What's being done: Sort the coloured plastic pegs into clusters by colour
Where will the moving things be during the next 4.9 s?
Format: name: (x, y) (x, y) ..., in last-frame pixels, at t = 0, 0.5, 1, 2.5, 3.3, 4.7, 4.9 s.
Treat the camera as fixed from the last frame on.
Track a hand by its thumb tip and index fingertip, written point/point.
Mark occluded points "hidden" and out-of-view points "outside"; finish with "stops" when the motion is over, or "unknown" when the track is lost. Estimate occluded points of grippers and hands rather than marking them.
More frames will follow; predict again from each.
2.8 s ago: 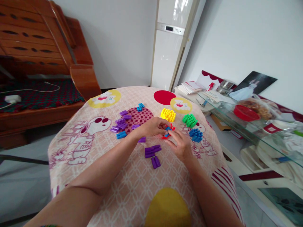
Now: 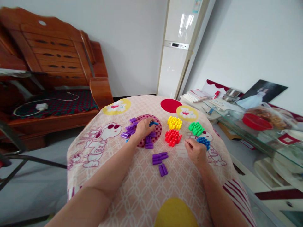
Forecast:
blue plastic peg: (155, 123) (179, 139) (198, 142) hidden hidden hidden hidden
blue plastic peg: (151, 124) (172, 138) (174, 138) (189, 139) hidden hidden hidden
blue plastic peg: (127, 140) (127, 140) (127, 140) (127, 140) (127, 140) (178, 141) (186, 139)
left hand: (155, 125)/(155, 123) (177, 141)/(178, 140) (179, 143)/(179, 136) (181, 142)/(184, 140) (140, 117)/(139, 114) (180, 143)/(178, 140) (178, 141)/(177, 139)
right hand: (186, 141)/(184, 143) (181, 144)/(179, 142) (199, 144)/(199, 144) (190, 141)/(190, 139) (213, 141)/(212, 144) (180, 144)/(177, 141) (189, 140)/(188, 137)

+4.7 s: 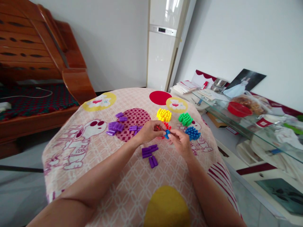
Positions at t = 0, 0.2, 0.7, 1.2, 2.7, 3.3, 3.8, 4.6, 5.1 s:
blue plastic peg: (167, 134) (174, 130) (201, 135) (198, 138) hidden hidden hidden hidden hidden
purple plastic peg: (153, 162) (153, 162) (153, 162) (153, 162) (153, 162) (153, 162) (153, 163) (162, 161) (168, 160)
purple plastic peg: (147, 153) (147, 153) (147, 153) (147, 153) (147, 153) (147, 153) (147, 153) (138, 159) (154, 168)
purple plastic peg: (153, 148) (153, 148) (153, 148) (153, 148) (153, 148) (153, 148) (153, 148) (164, 144) (170, 142)
purple plastic peg: hidden hidden hidden hidden (122, 127) (107, 134) (118, 147) (116, 149) (114, 151)
left hand: (168, 135)/(166, 132) (166, 134)/(165, 131) (158, 123)/(156, 123) (152, 118)/(150, 118) (126, 113)/(125, 109) (127, 127)/(134, 125) (123, 132)/(129, 129) (127, 136)/(128, 130) (128, 135)/(128, 130)
right hand: (168, 136)/(166, 133) (177, 131)/(176, 128) (200, 136)/(200, 135) (198, 139)/(197, 139) (170, 156)/(168, 149) (147, 156)/(143, 148) (158, 155)/(154, 150) (139, 161)/(137, 155) (170, 153)/(172, 151)

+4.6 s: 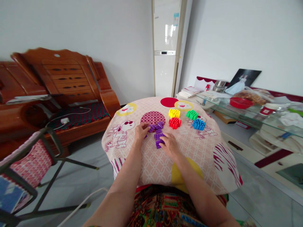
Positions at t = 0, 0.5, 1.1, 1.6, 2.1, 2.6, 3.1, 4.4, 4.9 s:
purple plastic peg: (178, 140) (182, 138) (179, 148) stops
purple plastic peg: (159, 144) (172, 144) (172, 144) (172, 144) (172, 144) (172, 144) (172, 144) (181, 131) (184, 132)
purple plastic peg: (176, 135) (182, 132) (191, 133) stops
purple plastic peg: hidden hidden (149, 127) (151, 126) (181, 131) (186, 134) (186, 136) stops
left hand: (150, 127)/(150, 124) (151, 127)/(150, 124) (150, 127)/(150, 124) (153, 126)/(153, 124) (180, 131)/(181, 129) (185, 138)/(187, 132) (171, 132)/(173, 129) (179, 133)/(182, 129) (182, 135)/(185, 133)
right hand: (161, 142)/(159, 139) (182, 133)/(184, 133) (192, 132)/(191, 131) (189, 133)/(188, 129) (187, 134)/(188, 130) (188, 136)/(188, 131) (193, 135)/(191, 131) stops

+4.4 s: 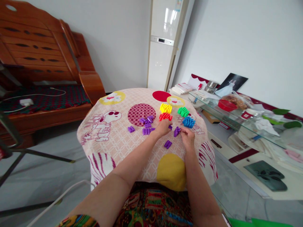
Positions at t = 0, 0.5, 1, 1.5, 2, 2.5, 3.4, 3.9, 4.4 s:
purple plastic peg: (150, 119) (150, 119) (152, 118) (155, 117) (170, 128) (173, 129) (173, 129) hidden hidden
purple plastic peg: hidden hidden hidden hidden (150, 118) (150, 118) (167, 126) (175, 131) hidden
left hand: (169, 129)/(172, 126) (172, 132)/(174, 130) (160, 121)/(162, 117) (156, 119)/(158, 118) (169, 131)/(171, 129) (165, 126)/(167, 121) (165, 128)/(169, 126) (173, 134)/(176, 132) (155, 132)/(158, 131)

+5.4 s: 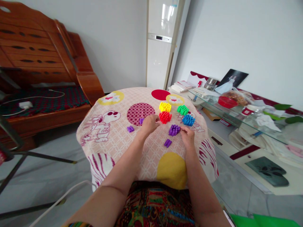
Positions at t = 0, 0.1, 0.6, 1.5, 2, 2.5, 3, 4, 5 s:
purple plastic peg: (145, 131) (145, 131) (145, 131) (145, 131) (145, 131) (152, 127) (169, 128) (168, 129) hidden
purple plastic peg: hidden hidden (154, 120) (169, 128) (170, 128) hidden hidden hidden hidden
purple plastic peg: (141, 121) (141, 121) (141, 121) (141, 121) (141, 121) (141, 121) (141, 121) hidden (163, 119)
left hand: (159, 125)/(159, 122) (152, 125)/(153, 123) (155, 124)/(156, 122) (168, 125)/(170, 128) (163, 126)/(163, 124) (154, 131)/(154, 127) (170, 127)/(167, 129) (147, 121)/(148, 118) (163, 123)/(167, 119)

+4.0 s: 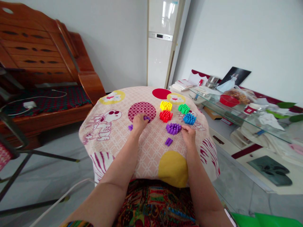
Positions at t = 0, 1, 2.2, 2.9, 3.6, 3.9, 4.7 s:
purple plastic peg: (131, 127) (131, 127) (131, 127) (131, 127) (131, 127) (131, 127) (180, 127)
purple plastic peg: (146, 118) (146, 118) (160, 111) (165, 114) hidden hidden hidden
left hand: (148, 120)/(149, 117) (164, 122)/(168, 118) (159, 113)/(162, 111) (163, 117)/(165, 117) (165, 117)/(167, 118) (139, 121)/(140, 118) (179, 128)/(179, 128)

